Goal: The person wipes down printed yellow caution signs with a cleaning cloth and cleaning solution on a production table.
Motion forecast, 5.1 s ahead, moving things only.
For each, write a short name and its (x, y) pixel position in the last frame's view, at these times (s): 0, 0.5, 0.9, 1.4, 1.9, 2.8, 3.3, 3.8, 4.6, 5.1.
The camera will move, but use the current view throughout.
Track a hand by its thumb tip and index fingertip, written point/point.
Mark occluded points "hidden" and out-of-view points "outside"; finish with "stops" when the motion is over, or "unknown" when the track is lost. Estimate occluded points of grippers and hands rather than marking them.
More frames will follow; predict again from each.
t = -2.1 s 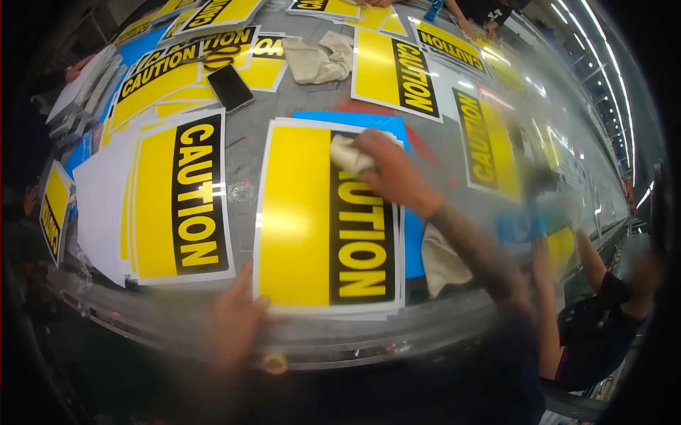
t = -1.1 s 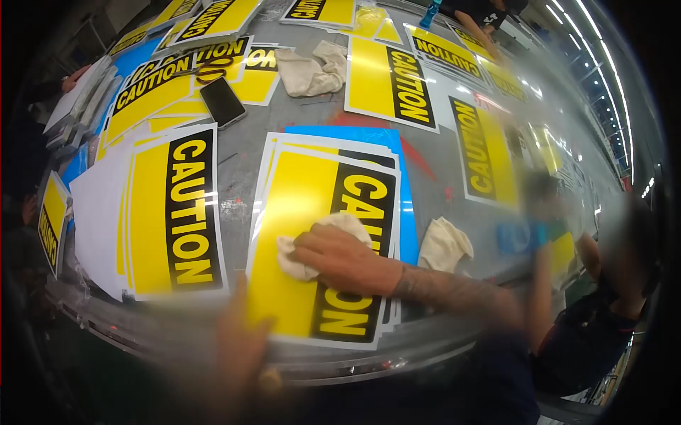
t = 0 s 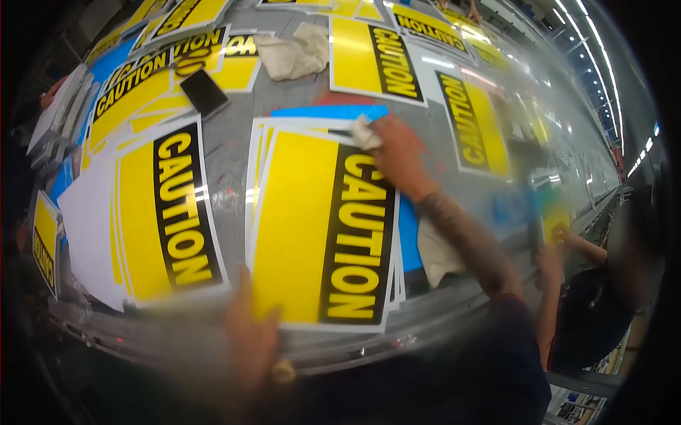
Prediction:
white cleaning cloth: (365, 133) (344, 290) (409, 155) (377, 242) (313, 256) (273, 167) (284, 195) (392, 134) (351, 201) (352, 202)
yellow caution sign: (319, 227) (320, 233) (322, 229) (322, 236) (322, 235) (312, 226) (310, 219) (155, 222) (148, 215) (148, 215)
left hand: (271, 308)/(243, 270) (273, 309)/(254, 275) (273, 304)/(257, 278) (274, 302)/(259, 277) (277, 308)/(272, 282) (274, 314)/(272, 290) (274, 311)/(273, 287) (131, 308)/(126, 284) (269, 313)/(269, 287) (274, 331)/(277, 324)
right hand: (372, 145)/(370, 127) (339, 317)/(319, 311) (413, 170)/(409, 150) (396, 252)/(376, 236) (332, 260)/(314, 253) (291, 174)/(271, 161) (299, 193)/(281, 184) (400, 148)/(394, 127) (367, 211)/(351, 194) (364, 212)/(346, 194)

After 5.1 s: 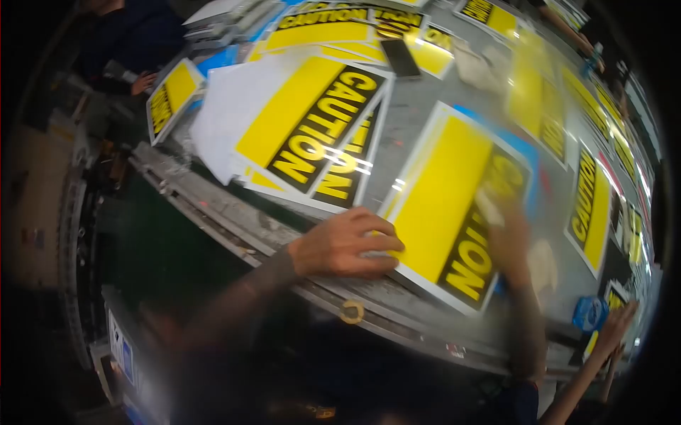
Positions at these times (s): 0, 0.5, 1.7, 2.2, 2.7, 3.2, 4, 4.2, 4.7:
white cleaning cloth: (488, 207) (452, 221) (467, 232) (467, 232) (467, 232) (492, 192) (489, 211) (390, 237) (456, 122)
yellow caution sign: (311, 122) (311, 122) (315, 121) (308, 117) (315, 109) (315, 123) stops
yellow caution sign: (458, 208) (453, 199) (453, 212) (453, 212) (453, 212) (453, 212) (445, 210) (455, 191) (451, 206)
stack of yellow caution signs: (343, 172) (343, 172) (308, 137) (303, 131) (311, 123) (294, 192) stops
left hand: (380, 268)/(394, 260) (391, 234)/(400, 232) (263, 142)/(244, 142) (252, 132)/(254, 133) (249, 134)/(246, 125) (372, 278)/(379, 228) (375, 245)/(368, 202) (378, 244)/(374, 207) (387, 247)/(383, 212)
right hand: (494, 220)/(490, 197) (447, 241)/(446, 210) (315, 183)/(343, 153) (353, 155)/(366, 144) (381, 214)/(391, 164) (484, 208)/(496, 194) (488, 225)/(495, 208) (406, 267)/(398, 243) (452, 144)/(448, 136)

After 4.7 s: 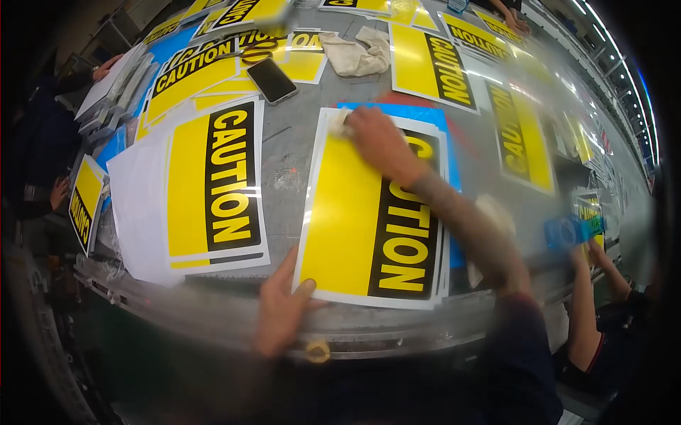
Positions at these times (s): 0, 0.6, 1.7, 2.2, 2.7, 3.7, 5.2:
white cleaning cloth: (342, 123) (357, 181) (373, 208) (354, 260) (343, 250) (381, 185) (450, 239)
yellow caution sign: (368, 210) (373, 209) (360, 209) (355, 191) (358, 198) (355, 211) (242, 180)
left hand: (318, 282)/(302, 246) (313, 282)/(295, 254) (306, 274)/(309, 257) (328, 274)/(324, 251) (330, 276)/(323, 253) (320, 288)/(312, 268) (218, 266)/(213, 244)
right hand: (347, 147)/(339, 141) (368, 195)/(359, 184) (380, 228)/(369, 224) (361, 284)/(345, 276) (364, 225)/(351, 216) (388, 199)/(375, 190) (449, 245)/(443, 232)

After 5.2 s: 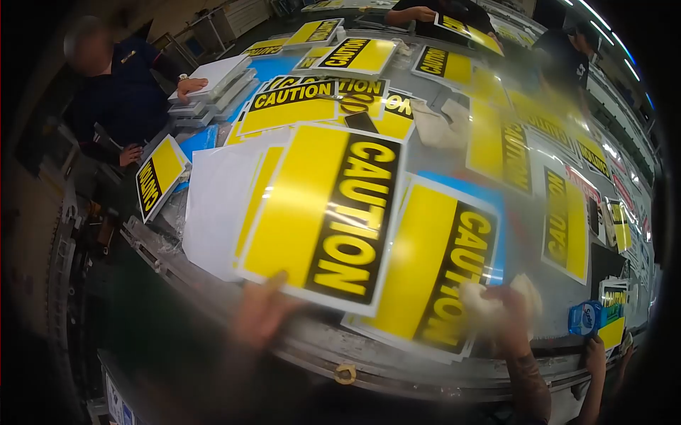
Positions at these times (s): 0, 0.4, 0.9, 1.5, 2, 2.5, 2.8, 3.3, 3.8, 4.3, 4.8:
white cleaning cloth: (484, 305) (502, 296) (455, 290) (459, 288) (465, 283) (462, 286) (462, 285) (461, 222) (418, 310) (441, 267) (470, 224)
yellow caution sign: (325, 215) (302, 217) stops
yellow caution sign: (431, 266) (431, 266) (431, 266) (430, 270) (439, 261) (431, 262) (435, 262) (419, 249) (421, 239) (423, 246) (424, 253)
left hand: (286, 278)/(286, 259) (255, 277)/(248, 293) (351, 331)/(361, 308) (359, 322)/(371, 298) (379, 305)/(374, 261) (359, 308)/(360, 295) (369, 304)/(373, 297) (366, 299)/(362, 290) (391, 300)/(387, 282) (392, 297)/(383, 282) (380, 305)/(374, 293)
right hand: (482, 310)/(479, 298) (507, 305)/(506, 290) (464, 304)/(459, 288) (467, 302)/(460, 286) (469, 298)/(464, 282) (468, 303)/(460, 287) (463, 305)/(457, 285) (463, 243)/(455, 215) (430, 326)/(420, 309) (453, 285)/(444, 270) (467, 247)/(457, 229)

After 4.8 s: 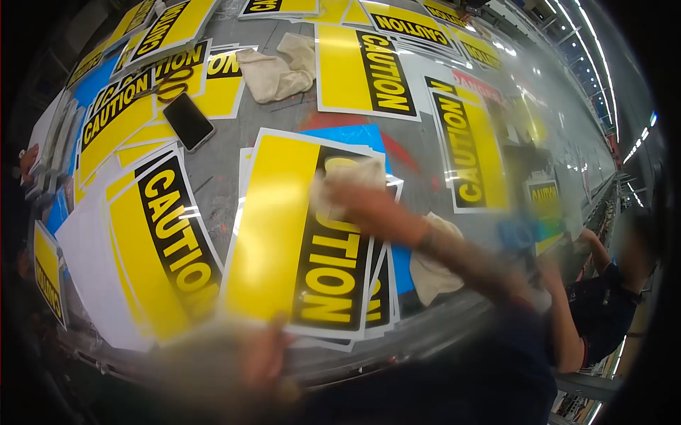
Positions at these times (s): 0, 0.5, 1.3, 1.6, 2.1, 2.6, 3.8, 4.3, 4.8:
white cleaning cloth: (343, 183) (394, 124) (287, 263) (256, 195) (249, 243) (407, 120) (331, 240) (335, 238) hidden
yellow caution sign: (301, 234) (304, 235) (307, 231) (305, 234) (304, 236) (295, 232) (157, 251) stops
left hand: (279, 314)/(270, 298) (285, 322)/(271, 304) (284, 318)/(281, 303) (288, 317)/(280, 299) (286, 318)/(278, 297) (264, 334)/(253, 308) (272, 321)/(228, 280) (247, 320)/(236, 291) (160, 331)/(141, 310)
right hand: (349, 209)/(327, 196) (405, 132)/(394, 117) (298, 282)/(270, 275) (267, 213)/(242, 200) (269, 254)/(243, 248) (411, 125)/(406, 112) (355, 252)/(325, 238) (357, 250)/(329, 233) (131, 286)/(124, 278)

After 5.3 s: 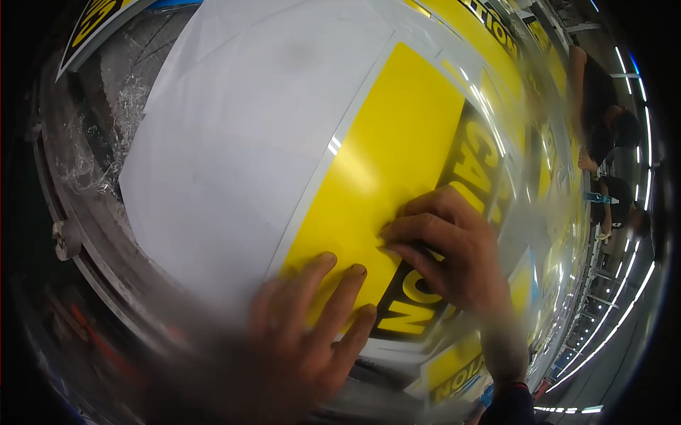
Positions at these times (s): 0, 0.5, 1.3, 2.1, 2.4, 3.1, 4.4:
white cleaning cloth: hidden hidden (506, 354) (496, 359) (496, 359) (513, 351) (480, 349)
yellow caution sign: (468, 356) (468, 356) (468, 356) (468, 356) (468, 356) (474, 344) (479, 339)
left hand: (350, 339)/(366, 314) (350, 335)/(370, 305) (373, 321)/(433, 283) (404, 248)/(420, 215) (422, 260)/(446, 239) (447, 381)/(438, 357) (454, 375)/(452, 356)
right hand: (397, 252)/(394, 226) (408, 255)/(400, 228) (497, 363)/(516, 340) outside/(337, 420) outside/(464, 404) (514, 353)/(517, 344) (469, 357)/(477, 355)

